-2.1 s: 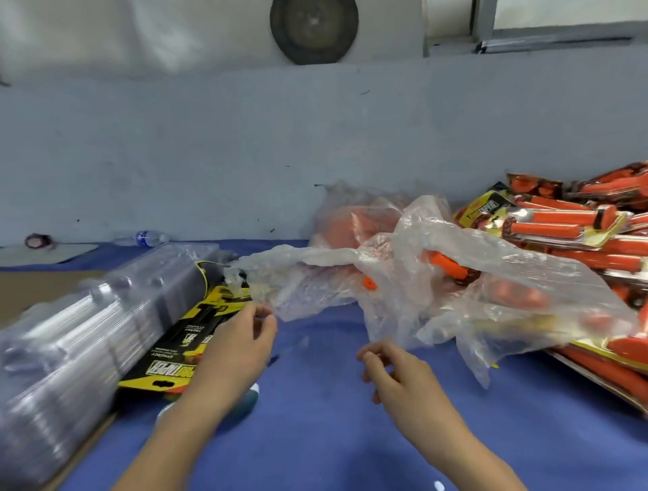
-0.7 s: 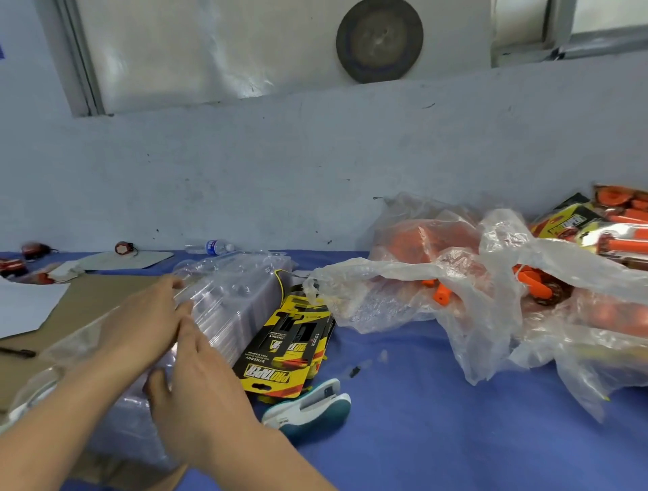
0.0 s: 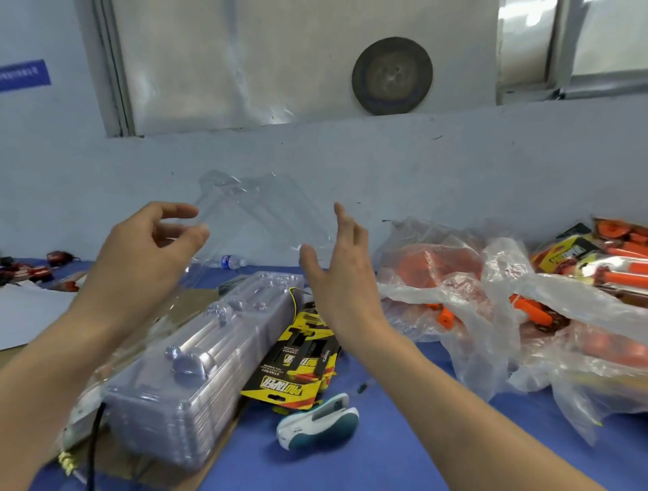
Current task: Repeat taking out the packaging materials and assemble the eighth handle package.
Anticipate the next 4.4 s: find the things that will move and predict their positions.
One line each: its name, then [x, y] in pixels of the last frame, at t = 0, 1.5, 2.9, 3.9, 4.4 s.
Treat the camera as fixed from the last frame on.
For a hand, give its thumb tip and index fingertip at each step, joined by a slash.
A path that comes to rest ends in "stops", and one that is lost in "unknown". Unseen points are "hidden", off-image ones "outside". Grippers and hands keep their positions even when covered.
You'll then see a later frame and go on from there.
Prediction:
clear plastic clamshell package: [243, 233] [546, 474] [536, 481] [533, 479] [543, 476]
left hand: [202, 223]/[198, 212] [385, 405]/[378, 392] [419, 398]/[411, 397] [272, 400]/[296, 359] [287, 336]/[283, 337]
right hand: [304, 243]/[333, 199] [565, 397]/[567, 405] [457, 416]/[428, 403] [457, 406]/[436, 397] [484, 389]/[460, 370]

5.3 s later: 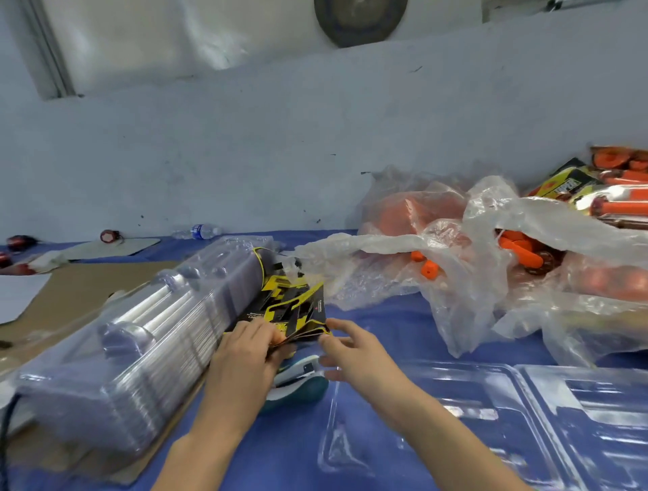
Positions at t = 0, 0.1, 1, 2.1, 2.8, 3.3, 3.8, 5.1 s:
black insert card with yellow border: [289, 314] [287, 317] [282, 316] [257, 159] [230, 198] [178, 135] [370, 343] [392, 405]
yellow and black ProTaper card: hidden hidden [297, 339] [268, 279] [255, 326] [257, 325] [265, 328] [265, 328]
left hand: [289, 355]/[279, 350] [283, 360]/[275, 354] [285, 328]/[286, 334] [197, 87]/[188, 94] [182, 135]/[180, 140] [127, 84]/[138, 99] [326, 308]/[329, 318] [344, 369]/[333, 355]
right hand: [319, 335]/[317, 324] [318, 329]/[313, 332] [323, 341]/[307, 317] [274, 328]/[285, 298] [270, 348]/[273, 333] [289, 292]/[287, 283] [520, 326]/[499, 305] [518, 369]/[497, 349]

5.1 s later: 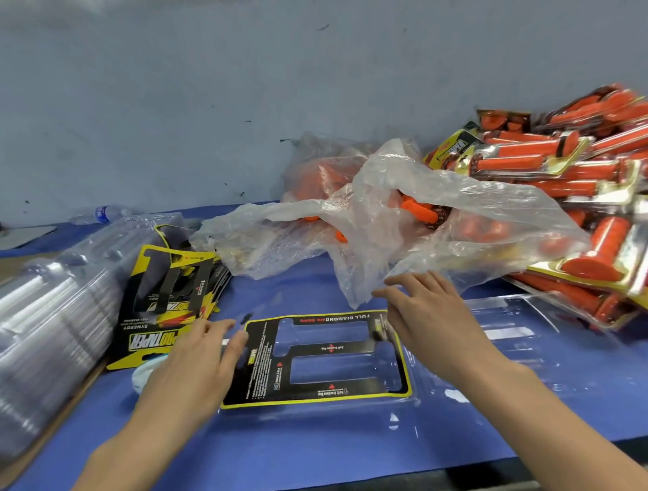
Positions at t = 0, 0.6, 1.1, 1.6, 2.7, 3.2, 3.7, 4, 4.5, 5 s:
orange handlebar grip: hidden hidden hidden hidden hidden hidden [452, 199] [385, 249] [349, 284] [340, 286]
translucent plastic bag of grips: [435, 223] [435, 223] [435, 223] [435, 223] hidden hidden [431, 210] [435, 217] stops
left hand: [240, 334]/[235, 323] [261, 343]/[266, 321] [255, 340]/[258, 316] [259, 359]/[264, 339] unknown
right hand: [393, 310]/[380, 295] [377, 314]/[361, 303] [384, 306]/[368, 294] [439, 336]/[425, 354] unknown

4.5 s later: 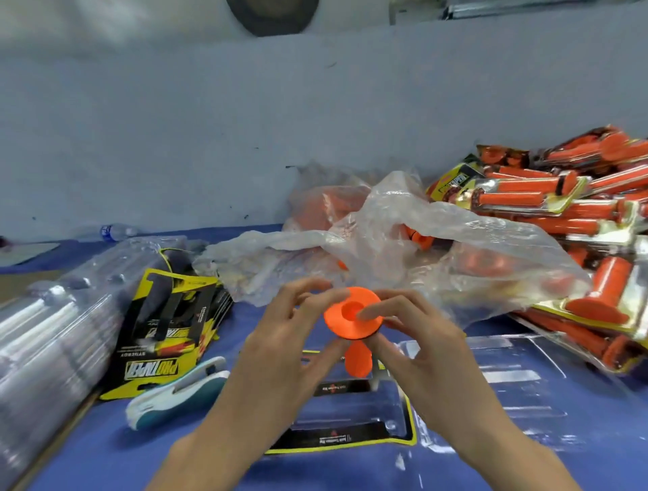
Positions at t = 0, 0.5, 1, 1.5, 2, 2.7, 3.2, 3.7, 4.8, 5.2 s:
orange handlebar grip: [354, 326] [347, 327] [345, 308] [319, 309] [329, 321] [318, 352] [324, 369] [325, 373] [332, 372] [332, 372]
left hand: [354, 341]/[351, 292] [333, 324]/[324, 312] [354, 332]/[338, 308] [318, 310]/[317, 304] [284, 317]/[276, 324] [276, 336]/[274, 366] [282, 348]/[275, 374] [287, 347]/[277, 360] unknown
right hand: [357, 334]/[356, 316] [347, 342]/[335, 304] [347, 319]/[360, 286] [337, 334]/[338, 309] [348, 339]/[345, 308] [381, 358]/[369, 340] [377, 368]/[365, 351] [377, 369]/[367, 356] [389, 287]/[387, 296] [403, 283]/[399, 294]

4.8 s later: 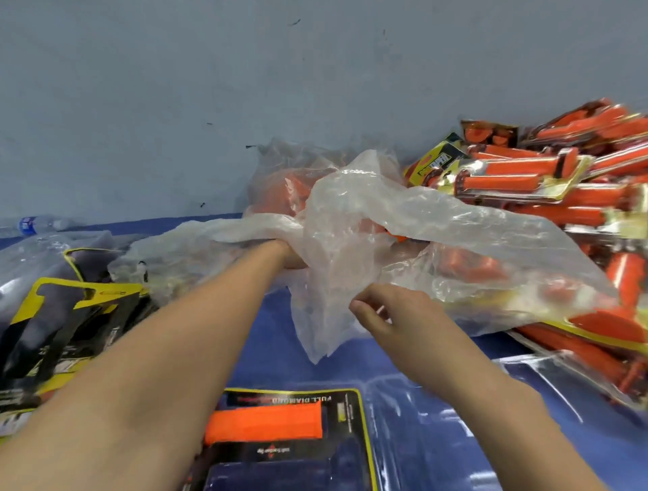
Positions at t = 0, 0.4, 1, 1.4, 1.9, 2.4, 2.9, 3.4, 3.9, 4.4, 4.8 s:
orange handlebar grip: hidden hidden [285, 252] [205, 335] [211, 398] [231, 363] [247, 364] [225, 387] [218, 407] [218, 397] [261, 398]
right hand: [355, 301]/[352, 311] [373, 295]/[368, 307] [384, 306]/[379, 319] [339, 332]/[322, 292] [247, 404]/[243, 396] [249, 396]/[245, 396] [251, 391]/[255, 392] [253, 385]/[237, 374] [261, 389]/[244, 343] [260, 396]/[250, 345] [341, 364]/[321, 336]

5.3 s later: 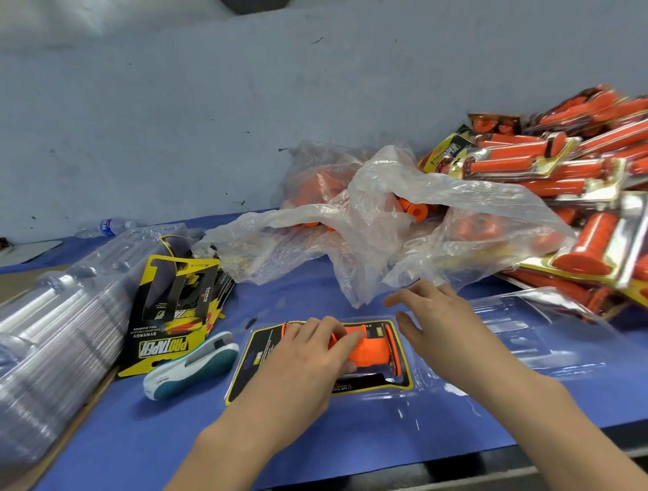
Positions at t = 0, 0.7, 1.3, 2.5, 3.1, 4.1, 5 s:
clear plastic clamshell package: [410, 352] [410, 352] [401, 354] [408, 354] [306, 363] [337, 352] [333, 355]
black insert card with yellow border: [324, 362] [324, 362] [324, 362] [324, 362] [295, 373] [327, 357] [316, 362]
orange handlebar grip: [346, 333] [346, 333] [346, 333] [346, 333] [307, 345] [332, 335] [324, 341]
orange handlebar grip: [359, 353] [342, 373] [342, 373] [342, 373] [335, 374] [366, 360] [358, 363]
left hand: [347, 368]/[358, 339] [252, 321]/[256, 316] [231, 344]/[225, 376] [226, 368]/[221, 391] [226, 365]/[217, 393] [327, 377]/[321, 388] [331, 394]/[327, 398]
right hand: [397, 306]/[379, 292] [419, 302]/[400, 286] [436, 385]/[440, 387] [429, 380]/[437, 385] [395, 403]/[383, 391] [424, 365]/[434, 374] [402, 380]/[402, 387]

